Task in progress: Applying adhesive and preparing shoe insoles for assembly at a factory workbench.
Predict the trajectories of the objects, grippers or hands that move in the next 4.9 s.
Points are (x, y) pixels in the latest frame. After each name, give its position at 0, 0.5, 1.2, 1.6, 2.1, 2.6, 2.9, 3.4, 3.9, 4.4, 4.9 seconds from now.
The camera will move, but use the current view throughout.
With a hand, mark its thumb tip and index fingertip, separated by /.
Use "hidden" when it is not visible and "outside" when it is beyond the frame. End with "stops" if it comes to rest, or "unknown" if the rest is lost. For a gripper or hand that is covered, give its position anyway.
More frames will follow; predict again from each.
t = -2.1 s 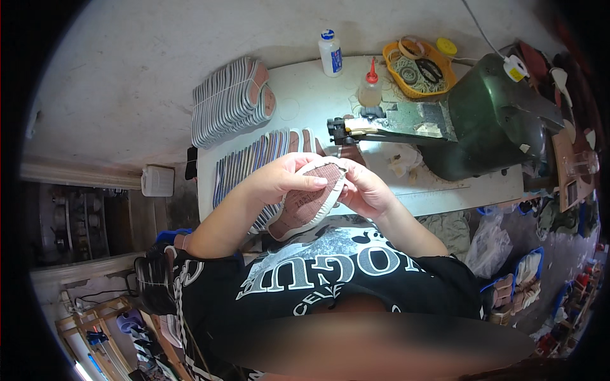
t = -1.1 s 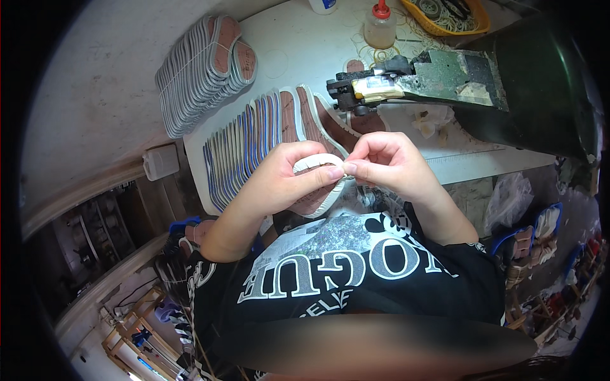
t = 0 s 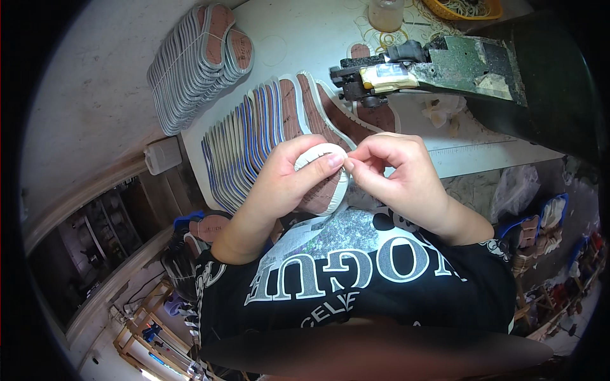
brown insole with white wrapped edge: (321, 183) (316, 182) (316, 179) (320, 169) (304, 197) (313, 171) (302, 202) (253, 170) (252, 187) (260, 178) (284, 211)
left hand: (338, 161)/(339, 167) (331, 161)/(335, 166) (316, 161)/(334, 148) (324, 169)/(325, 144) (307, 157)/(351, 151) (314, 164)/(320, 123) (339, 244)/(342, 140) (331, 226)/(315, 138) (320, 246)/(300, 179) (315, 238)/(307, 174) (240, 232)/(317, 171)
right hand: (350, 164)/(354, 168) (344, 173)/(349, 166) (346, 158)/(352, 157) (348, 150)/(355, 149) (330, 189)/(337, 184) (361, 146)/(352, 129) (332, 175)/(327, 155) (328, 191)/(313, 138) (312, 202)/(282, 172) (317, 174)/(306, 154) (325, 186)/(322, 172)

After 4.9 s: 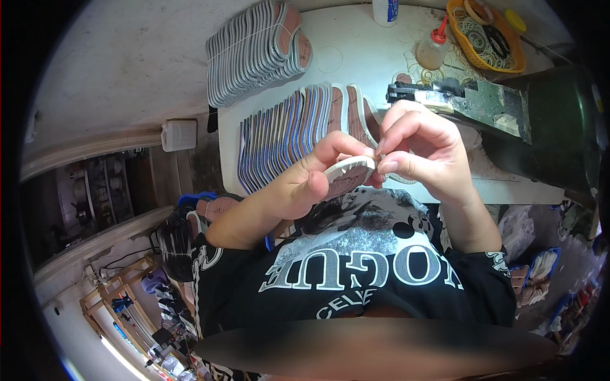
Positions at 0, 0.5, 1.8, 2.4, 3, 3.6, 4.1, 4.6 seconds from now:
brown insole with white wrapped edge: (345, 179) (349, 178) (339, 195) (336, 193) (340, 202) (324, 158) (322, 157) (336, 172)
left hand: (307, 184)/(372, 157) (320, 176)/(374, 161) (362, 169)/(354, 177) (352, 162)/(351, 176) (335, 196)/(376, 187) (374, 225)/(379, 145) (377, 215)/(369, 131) (332, 169)/(359, 142)
right hand: (387, 163)/(385, 153) (381, 155)/(370, 149) (375, 173)/(367, 169) (373, 175)/(371, 170) (366, 191)/(365, 185) (369, 176)/(353, 152) (353, 163)/(336, 170) (375, 178)/(383, 191)

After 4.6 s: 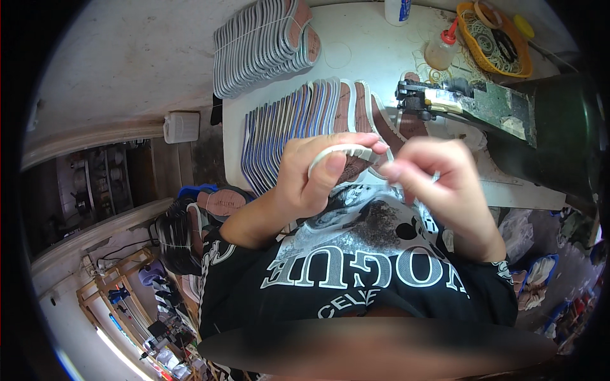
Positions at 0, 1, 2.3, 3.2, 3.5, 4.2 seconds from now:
brown insole with white wrapped edge: (347, 166) (363, 153) (369, 146) (364, 165) (360, 166) (331, 149)
left hand: (344, 163)/(370, 137) (369, 153)/(362, 143) (372, 146)/(370, 124) (367, 159)/(372, 139) (364, 162)/(370, 142) (333, 148)/(336, 132)
right hand: (386, 174)/(392, 187) (410, 133)/(397, 135) (416, 131)/(425, 125) (410, 124)/(394, 139) (400, 138)/(393, 153) (370, 116)/(372, 106)

